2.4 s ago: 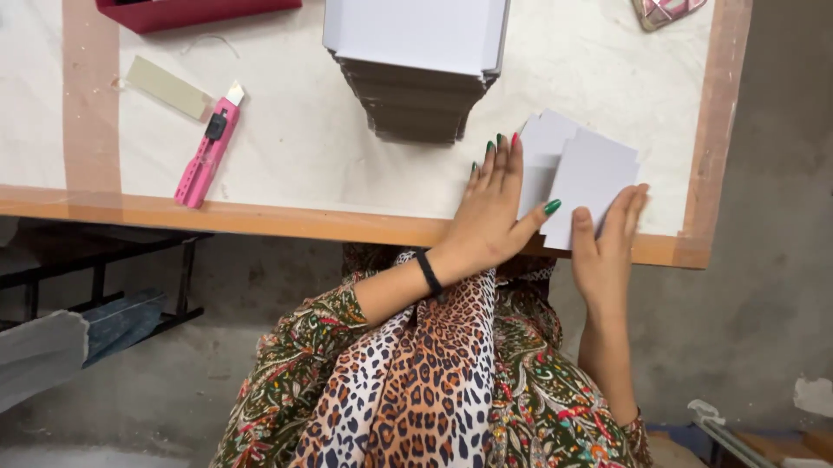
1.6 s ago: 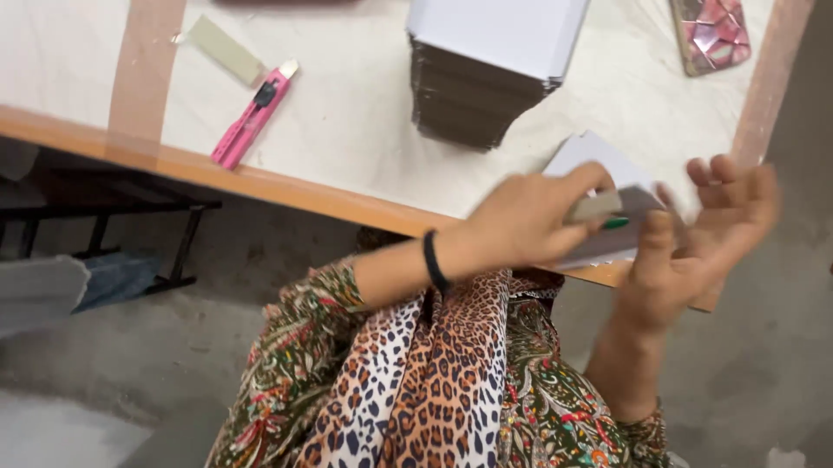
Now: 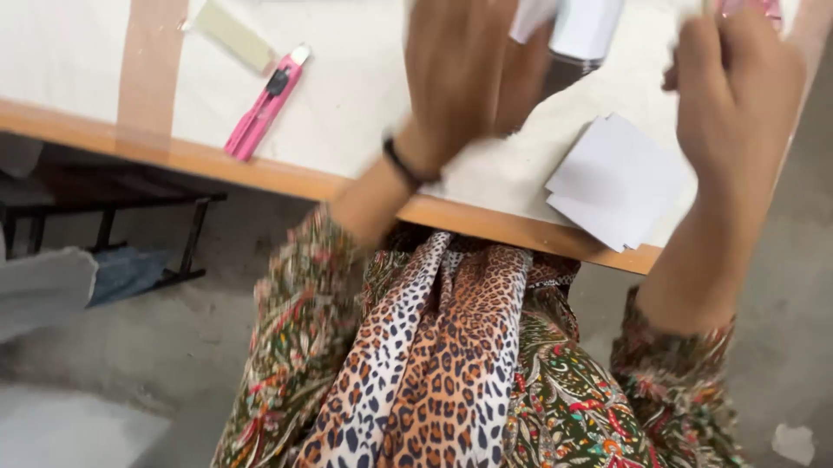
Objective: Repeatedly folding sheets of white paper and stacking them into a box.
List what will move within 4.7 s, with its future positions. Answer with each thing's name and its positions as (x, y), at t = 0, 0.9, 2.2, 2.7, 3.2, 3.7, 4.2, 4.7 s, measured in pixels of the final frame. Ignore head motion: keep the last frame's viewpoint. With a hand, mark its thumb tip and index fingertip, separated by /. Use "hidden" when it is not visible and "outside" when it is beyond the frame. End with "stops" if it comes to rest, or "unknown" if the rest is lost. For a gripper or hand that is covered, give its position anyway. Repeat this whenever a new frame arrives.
white card sheet: (614, 179) (678, 232) (569, 15) (555, 37) (555, 37) (555, 37) hidden hidden
white card sheet: hidden hidden (617, 197) (617, 197) (662, 208) (629, 228) outside (614, 7)
right hand: (697, 55)/(691, 70) (711, 259)/(726, 230) outside/(680, 13) (744, 24)/(720, 35) (704, 228)/(741, 213) (660, 205)/(693, 184) (668, 5)/(674, 60) (686, 53)/(695, 94)

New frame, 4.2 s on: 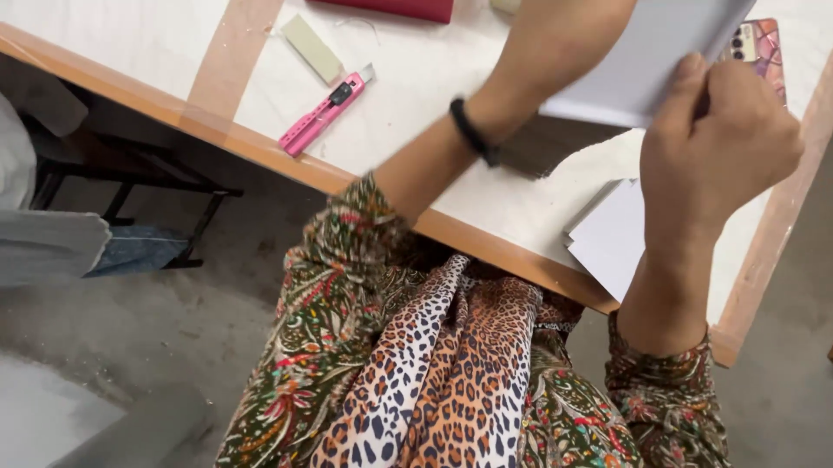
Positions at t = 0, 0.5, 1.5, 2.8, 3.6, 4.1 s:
white card sheet: (614, 237) (614, 237) (682, 231) (611, 75) (588, 76) (563, 68)
tall stack of folded cards: (562, 135) (562, 135) (562, 135) (562, 135) (582, 113) (566, 108)
right hand: (698, 71)/(698, 116) (706, 115)/(709, 152) (711, 231)/(765, 207) (687, 67)/(684, 72) (698, 35)/(659, 34) (663, 53)/(637, 49)

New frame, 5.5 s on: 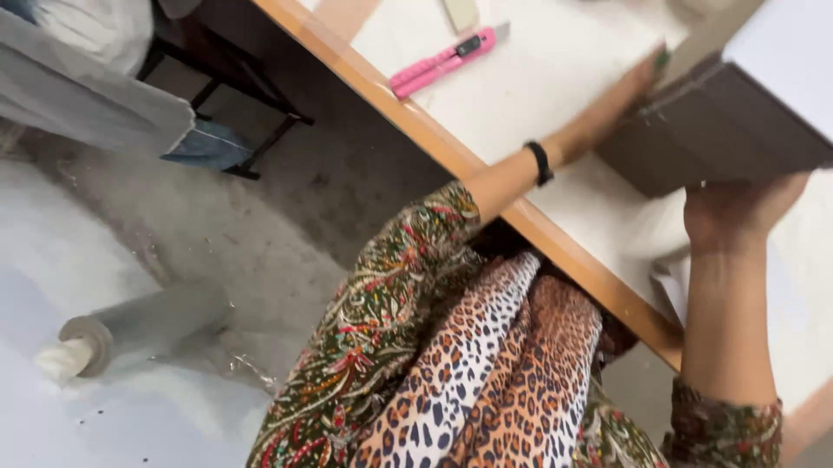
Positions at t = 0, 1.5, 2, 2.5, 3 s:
tall stack of folded cards: (729, 117) (654, 33) (655, 22) (612, 21) (656, 77)
left hand: (650, 56)/(662, 28) (663, 114)/(667, 46) (661, 111)/(664, 40) (669, 109)/(670, 36) (659, 80)/(642, 14)

